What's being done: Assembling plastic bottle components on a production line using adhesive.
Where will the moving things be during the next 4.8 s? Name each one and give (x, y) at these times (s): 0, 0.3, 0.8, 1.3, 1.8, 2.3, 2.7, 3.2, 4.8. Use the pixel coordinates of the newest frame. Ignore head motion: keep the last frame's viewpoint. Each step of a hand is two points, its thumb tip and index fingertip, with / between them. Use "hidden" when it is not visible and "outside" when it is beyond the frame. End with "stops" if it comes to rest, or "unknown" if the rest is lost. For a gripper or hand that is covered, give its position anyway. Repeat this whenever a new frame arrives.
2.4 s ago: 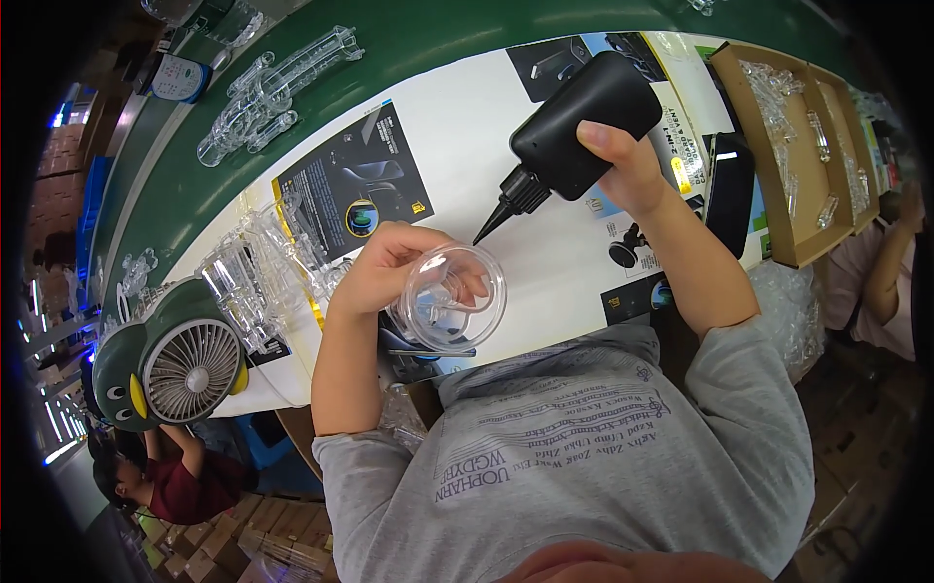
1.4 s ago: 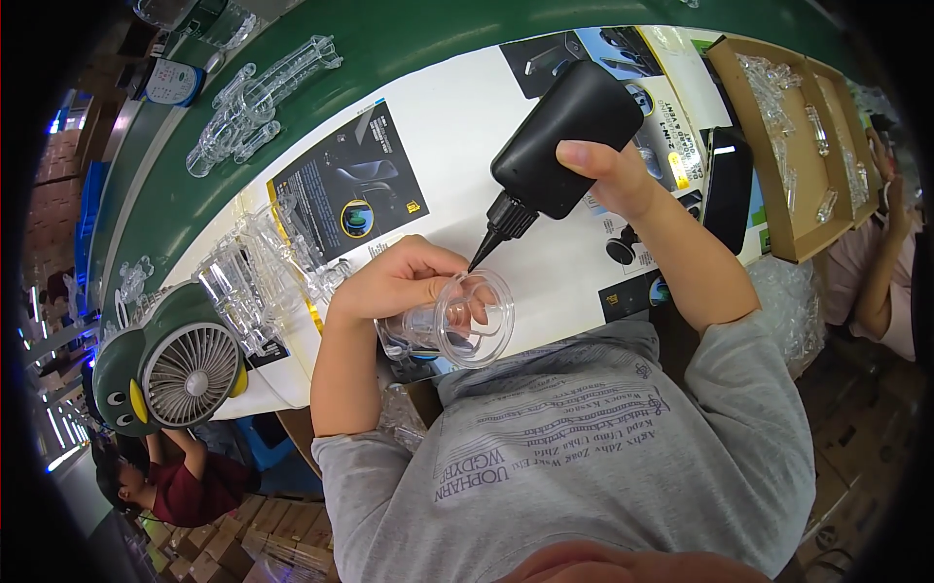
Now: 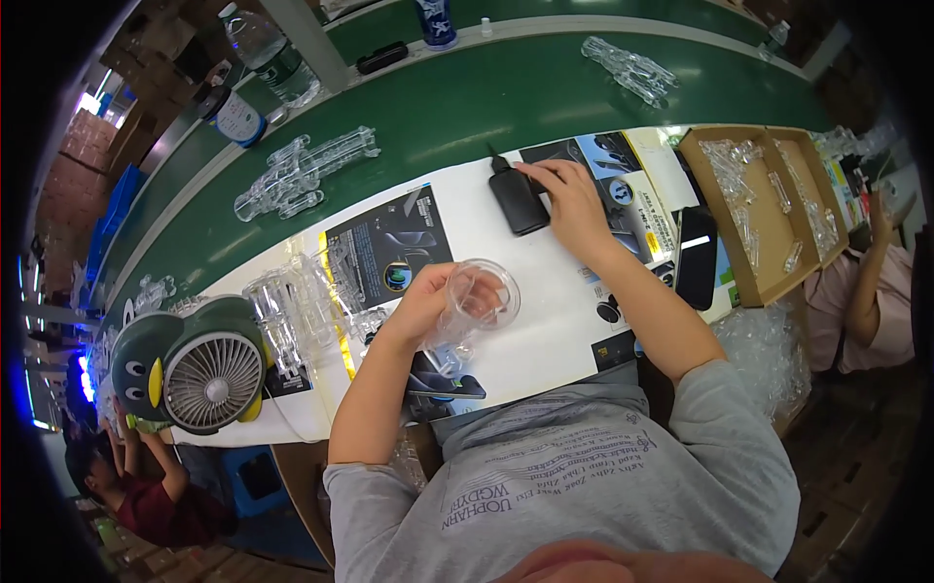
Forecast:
clear flanged plastic tube: (467, 309) (462, 269) (498, 240) (537, 204) (486, 241) (493, 242) (491, 249) (492, 243) (494, 251)
left hand: (470, 278)/(496, 289) (450, 248)/(449, 213) (474, 272)/(460, 223) (469, 250)/(466, 224) (502, 268)/(490, 222) (516, 276)/(503, 230) (513, 275)/(505, 233) (515, 271)/(509, 231) (517, 278)/(509, 240)
right hand: (559, 197)/(523, 169) (539, 208)/(530, 191) (510, 282)/(509, 237) (531, 238)/(533, 207) (521, 268)/(503, 225) unknown

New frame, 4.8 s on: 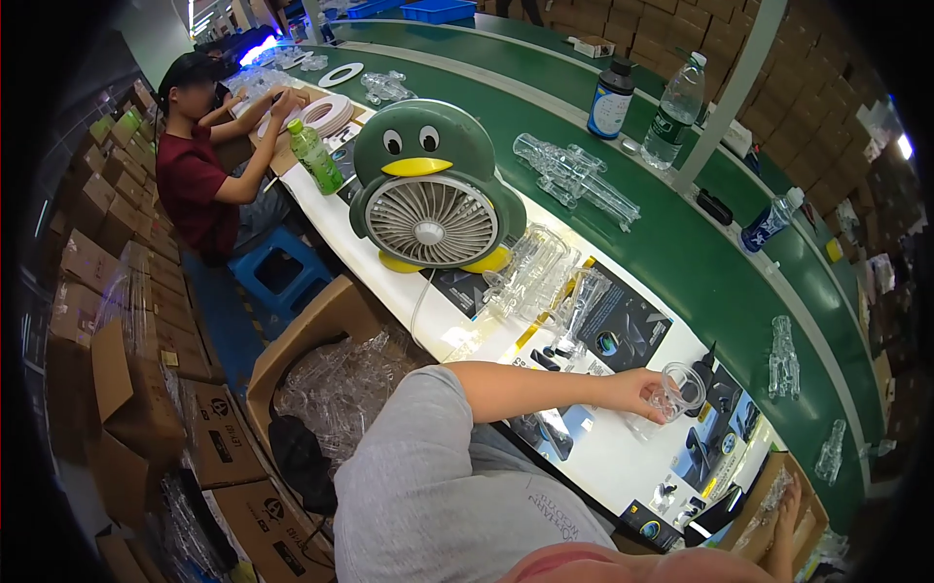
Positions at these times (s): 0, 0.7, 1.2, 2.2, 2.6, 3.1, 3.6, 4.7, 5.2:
clear flanged plastic tube: (665, 398) (655, 370) (719, 384) (777, 382) (737, 413) (730, 414) (707, 402) (716, 420) (661, 409)
clear plastic bottle body with side tubes: (784, 359) (784, 359) (784, 359) (763, 341) (760, 364) (757, 356) (765, 353) (745, 345) (699, 353)
left hand: (659, 425)/(676, 403) (658, 388)/(661, 367) (664, 402)/(679, 355) (670, 377)/(674, 360) (664, 370)/(666, 371) (660, 365)/(658, 374) (644, 339)/(642, 361) (653, 379)/(624, 377) (658, 343)/(671, 343)
right hand: (743, 566)/(743, 548) (674, 473)/(697, 445) (729, 385)/(727, 373) (787, 381)/(780, 371) (737, 407)/(746, 394) (713, 412)/(737, 405) (687, 407)/(712, 394) (691, 416)/(720, 410) (659, 415)/(680, 395)

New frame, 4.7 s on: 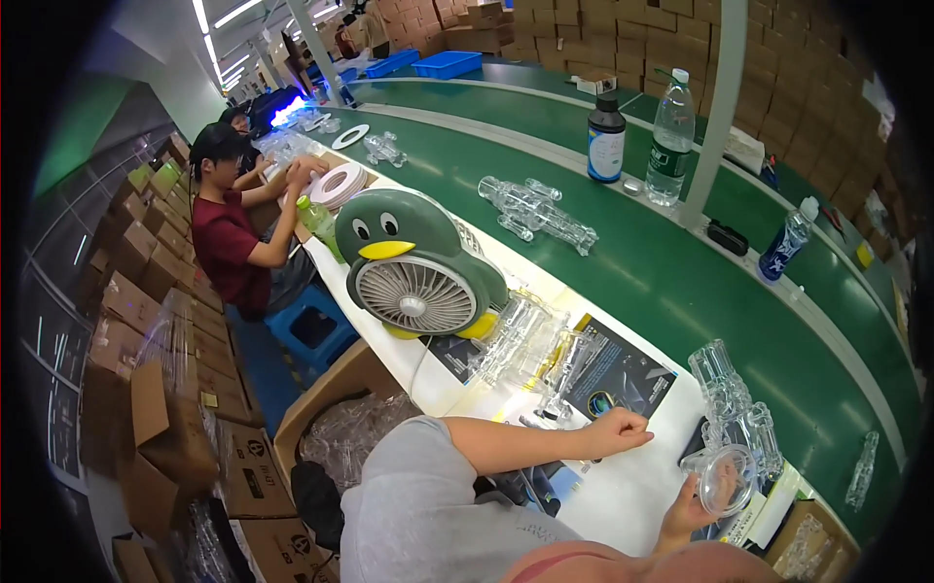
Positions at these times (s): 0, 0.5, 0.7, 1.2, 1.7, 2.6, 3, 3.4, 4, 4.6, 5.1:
clear flanged plastic tube: (719, 478) (653, 474) (613, 462) (632, 493) (709, 455) (681, 458) stops
clear plastic bottle body with side tubes: (734, 408) (683, 409) (650, 397) (639, 393) (627, 385) (636, 387) (635, 385) stops
left hand: (651, 438)/(620, 437) (654, 401)/(672, 398) (627, 367)/(658, 384) (624, 363)/(652, 373) (629, 365)/(647, 373) (636, 374)/(645, 367) (636, 374)/(645, 369) (636, 374)/(646, 370) (641, 384)/(646, 373) stops
right hand: (692, 475)/(724, 467) (654, 478)/(673, 458) (631, 471)/(640, 444) (640, 513)/(647, 486) (684, 499)/(707, 455) (665, 489)/(689, 454) (663, 487)/(687, 455) (662, 489)/(687, 454) (663, 482)/(689, 445) stops

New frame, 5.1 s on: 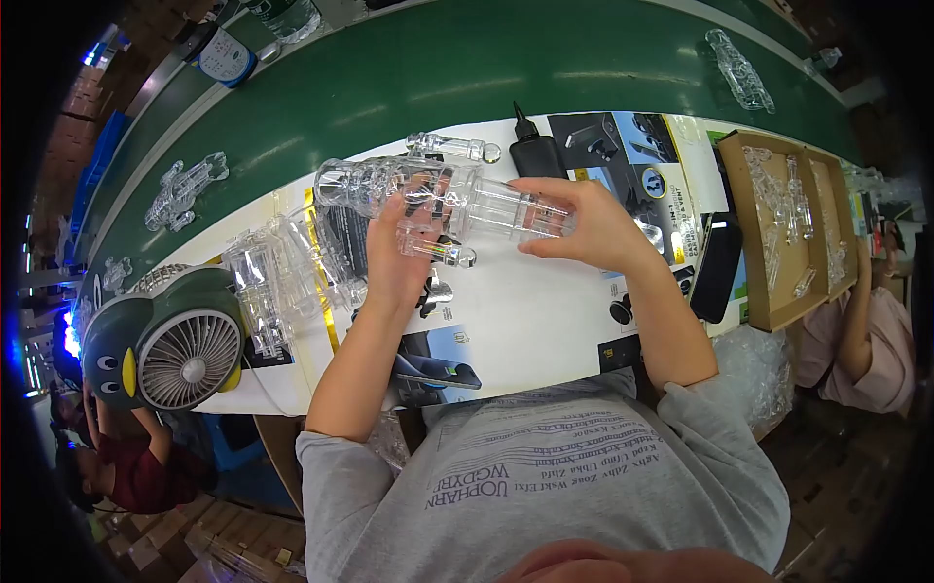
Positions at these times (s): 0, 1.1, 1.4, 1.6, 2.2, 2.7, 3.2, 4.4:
clear flanged plastic tube: (517, 211) (515, 213) (508, 177) (493, 130) (523, 52) (446, 61) stops
clear plastic bottle body with side tubes: (400, 195) (388, 194) (387, 129) (389, 111) (434, 65) (348, 92) stops
clear flanged plastic tube: (331, 259) (331, 259) (331, 259) (331, 259) (331, 259) (331, 259) (323, 216) (427, 189)
left hand: (397, 195)/(404, 177) (377, 189)/(408, 170) (379, 183)/(411, 161) (389, 183)/(409, 162) (410, 177)/(426, 159) (419, 175)/(433, 158) (434, 172)/(452, 157) (411, 181)/(439, 172)
right hand: (532, 252)/(521, 192) (534, 246)/(522, 183) (530, 208)/(530, 150) (521, 153)/(526, 107) (547, 70)/(537, 35) (388, 144)/(365, 126) (341, 149)/(345, 145) (569, 170)/(515, 153)

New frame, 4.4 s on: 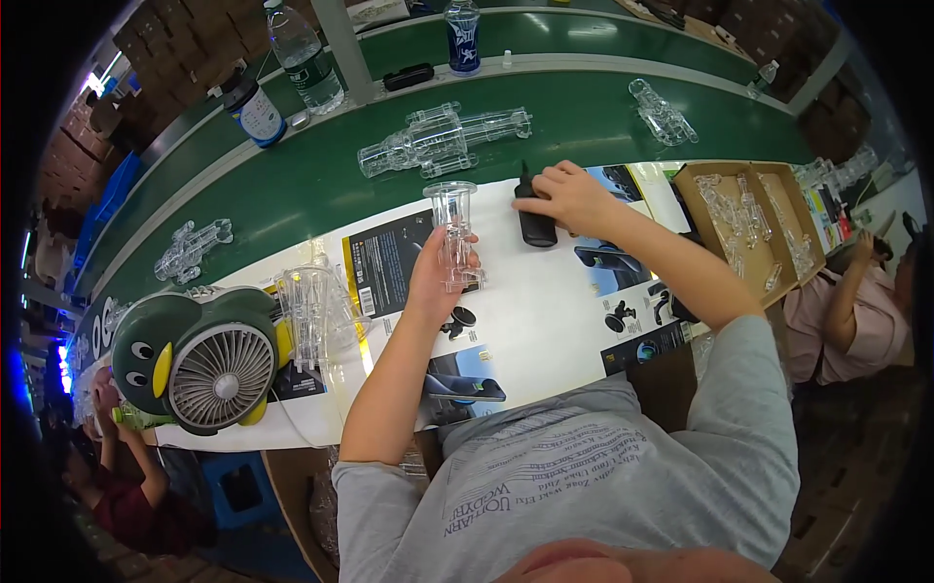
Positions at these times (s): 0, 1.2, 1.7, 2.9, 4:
black glue bottle: (534, 213) (573, 209) (561, 207) (543, 214) (554, 216)
clear flanged plastic tube: (455, 233) (446, 244) (443, 244) (433, 247) hidden
left hand: (439, 230)/(460, 223) (462, 246)/(440, 222) (461, 247)/(437, 222) (455, 243)/(431, 221) unknown
right hand: (560, 217)/(519, 205) (581, 190)/(566, 190) (568, 197)/(555, 203) (558, 197)/(545, 219) (564, 215)/(555, 211)

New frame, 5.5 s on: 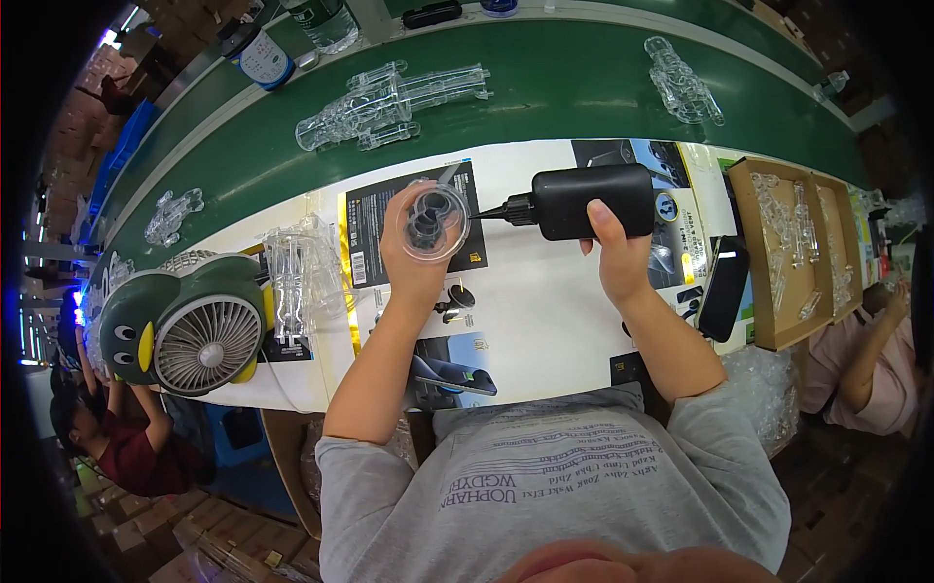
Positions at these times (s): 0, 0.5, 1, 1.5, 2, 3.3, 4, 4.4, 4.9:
black glue bottle: (587, 203) (590, 206) (593, 195) (588, 190) (595, 184) (596, 174) (603, 169) stops
clear flanged plastic tube: (430, 223) (433, 216) (436, 205) (437, 204) (439, 205) (441, 213) (450, 221) (454, 227) (451, 242)
left hand: (457, 216)/(431, 189) (458, 218)/(430, 184) (454, 217)/(419, 185) (449, 217)/(418, 185) (445, 217)/(419, 182) (431, 222)/(419, 184) (437, 225)/(424, 191) (440, 227)/(433, 187) (438, 234)/(443, 201)
right hand: (591, 205)/(586, 190) (590, 214)/(593, 192) (594, 199)/(593, 187) (593, 189)/(586, 187) (599, 184)/(591, 183) (607, 166)/(599, 164) (614, 158)/(605, 164) stops

